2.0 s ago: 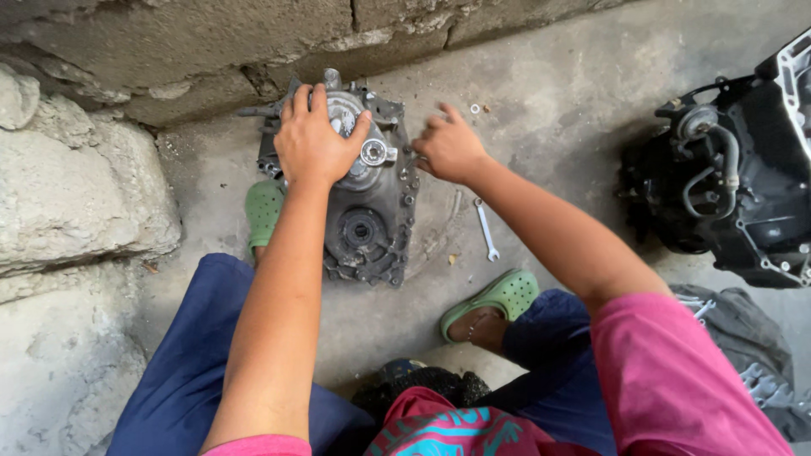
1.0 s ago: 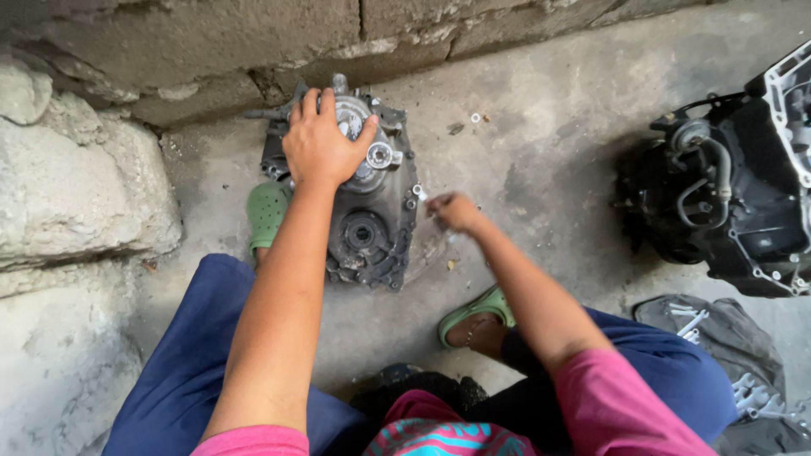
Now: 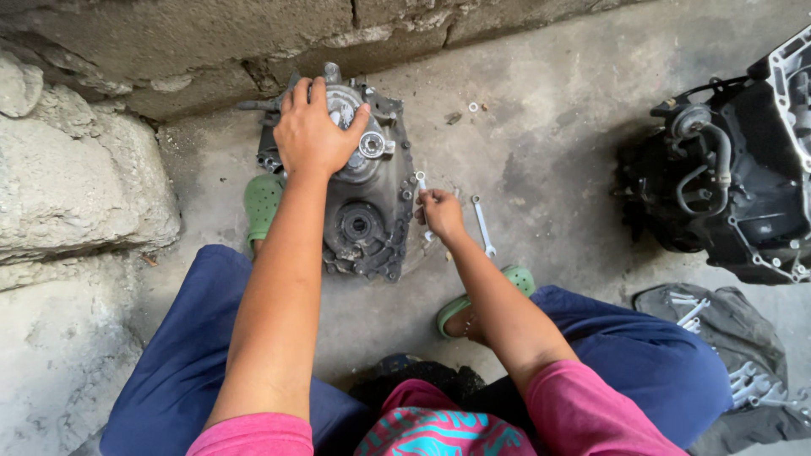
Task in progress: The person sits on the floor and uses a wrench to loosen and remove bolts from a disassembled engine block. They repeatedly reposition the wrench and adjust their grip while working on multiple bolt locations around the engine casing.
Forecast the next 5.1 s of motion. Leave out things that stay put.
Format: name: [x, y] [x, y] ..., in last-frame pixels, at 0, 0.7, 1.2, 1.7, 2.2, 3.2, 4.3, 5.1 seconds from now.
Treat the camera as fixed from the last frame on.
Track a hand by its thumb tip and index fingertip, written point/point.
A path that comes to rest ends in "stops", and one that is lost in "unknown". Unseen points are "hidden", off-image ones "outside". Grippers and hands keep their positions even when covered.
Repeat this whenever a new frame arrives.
silver combination wrench: [424, 205] [423, 211] [413, 156] [419, 208] [439, 186] [419, 211] [437, 193] [435, 160]
right hand: [421, 187]/[416, 200] [414, 194]/[411, 204] [413, 164]/[414, 152] [414, 194]/[411, 208] [423, 187]/[434, 191] [412, 195]/[408, 205] [431, 189]/[430, 190] [433, 171]/[433, 166]

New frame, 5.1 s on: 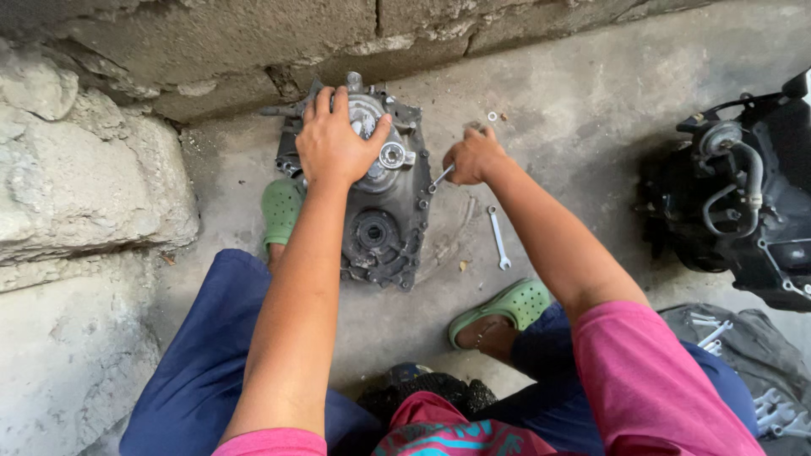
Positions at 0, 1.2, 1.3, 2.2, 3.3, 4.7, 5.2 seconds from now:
silver combination wrench: [451, 168] [434, 219] [444, 218] [442, 221] hidden [442, 217] [429, 149]
right hand: [449, 179]/[449, 174] [435, 208]/[429, 218] [440, 207]/[435, 215] [440, 214]/[438, 223] [438, 164]/[439, 156] [439, 214]/[433, 219] [433, 159]/[437, 141]

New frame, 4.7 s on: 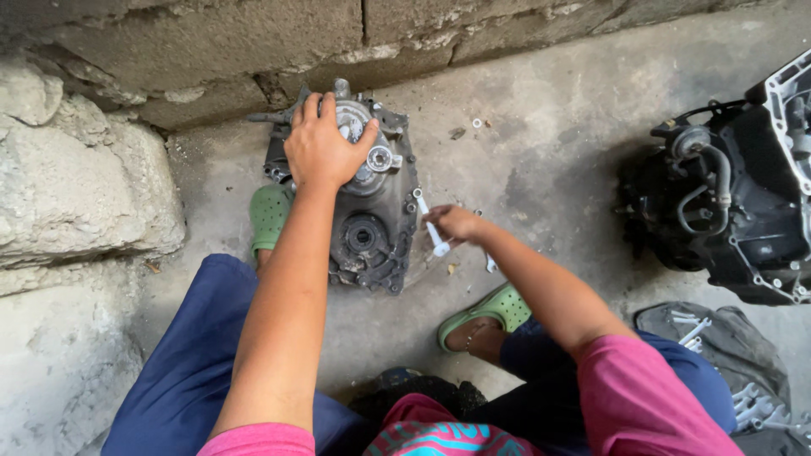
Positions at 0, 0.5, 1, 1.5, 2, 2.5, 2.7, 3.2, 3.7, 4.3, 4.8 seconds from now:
silver combination wrench: [430, 222] [416, 155] [425, 188] [429, 140] [426, 247] [418, 252] [422, 252] [420, 249] [437, 204] [425, 243] [424, 252]
right hand: [427, 219]/[421, 224] [420, 165]/[424, 147] [425, 184]/[421, 196] [430, 138]/[435, 132] [427, 241]/[424, 250] [417, 248]/[414, 258] [422, 246]/[415, 256] [419, 243]/[413, 257] [432, 217]/[442, 204] [423, 239]/[422, 255] [422, 240]/[422, 258]

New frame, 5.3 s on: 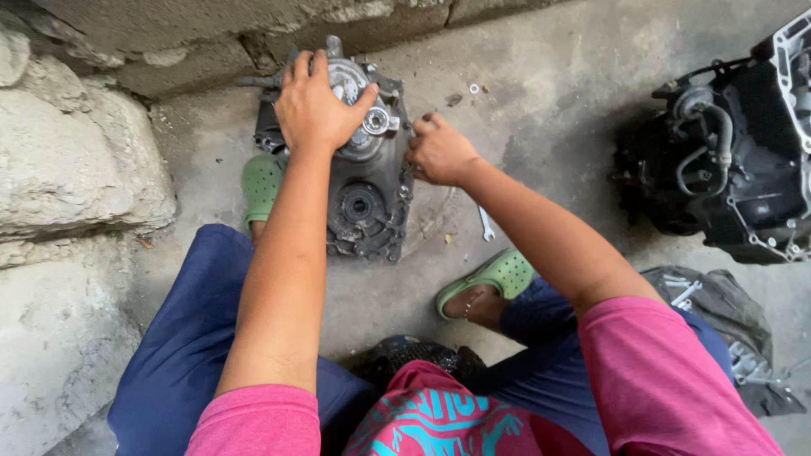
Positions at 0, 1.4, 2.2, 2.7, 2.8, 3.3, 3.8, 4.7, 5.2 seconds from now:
silver combination wrench: [413, 168] [436, 155] [435, 203] [432, 212] [428, 212] [436, 172] [460, 170] [447, 182] [443, 198]
left hand: [372, 90]/[320, 53] [384, 137]/[339, 44] [399, 133]/[356, 41] [396, 136]/[355, 47] [395, 135]/[353, 47] [390, 134]/[347, 50] [390, 132]/[346, 48] [362, 186]/[320, 109] [358, 188]/[321, 111]
right hand: [415, 180]/[419, 163] [429, 167]/[436, 161] [433, 198]/[430, 208] [429, 208]/[426, 220] [423, 210]/[420, 223] [438, 179]/[441, 175] [456, 172]/[457, 169] [443, 186]/[444, 182] [437, 192]/[437, 201]

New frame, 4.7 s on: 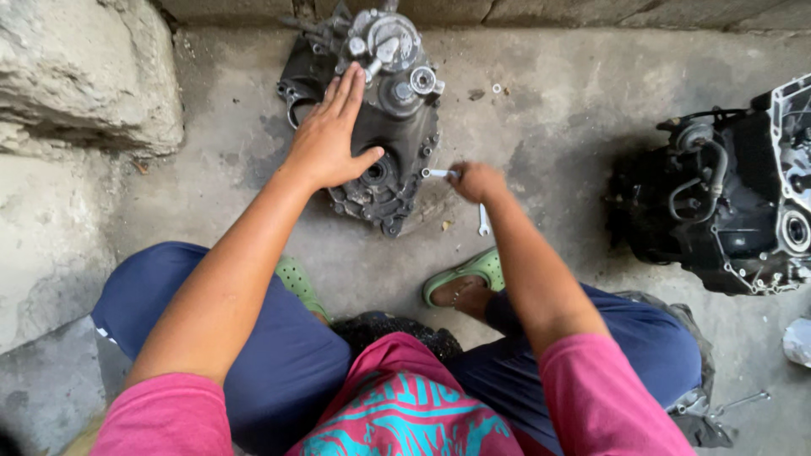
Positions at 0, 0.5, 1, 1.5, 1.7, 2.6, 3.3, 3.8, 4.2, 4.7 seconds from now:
silver combination wrench: [451, 175] [445, 189] [419, 201] [415, 200] [419, 203] [440, 185] [441, 192] [441, 150] [429, 203] [417, 201]
right hand: [447, 178]/[448, 175] [441, 182]/[438, 190] [419, 189]/[410, 197] [419, 187]/[404, 194] [419, 190]/[408, 200] [437, 174]/[432, 181] [434, 184]/[426, 187] [439, 158]/[438, 146] [427, 187]/[421, 196] [419, 184]/[409, 196]

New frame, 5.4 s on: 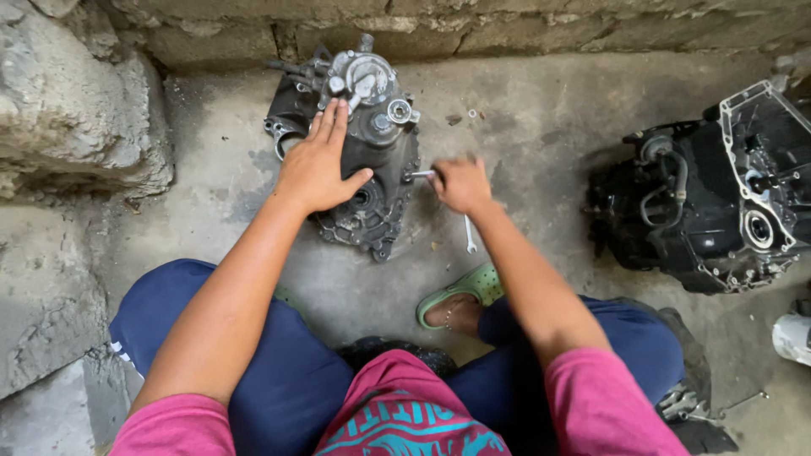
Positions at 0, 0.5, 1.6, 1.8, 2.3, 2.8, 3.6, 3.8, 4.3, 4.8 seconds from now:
silver combination wrench: [435, 174] [409, 222] [432, 200] [411, 174] [418, 218] [419, 224] [422, 213] [409, 225] [398, 221] [418, 174]
right hand: [429, 177]/[435, 172] [405, 207]/[399, 213] [426, 205]/[422, 205] [417, 172]/[419, 166] [416, 207]/[410, 210] [408, 208]/[402, 214] [414, 206]/[416, 206] [405, 210]/[400, 215] [401, 208]/[391, 214] [419, 179]/[421, 169]

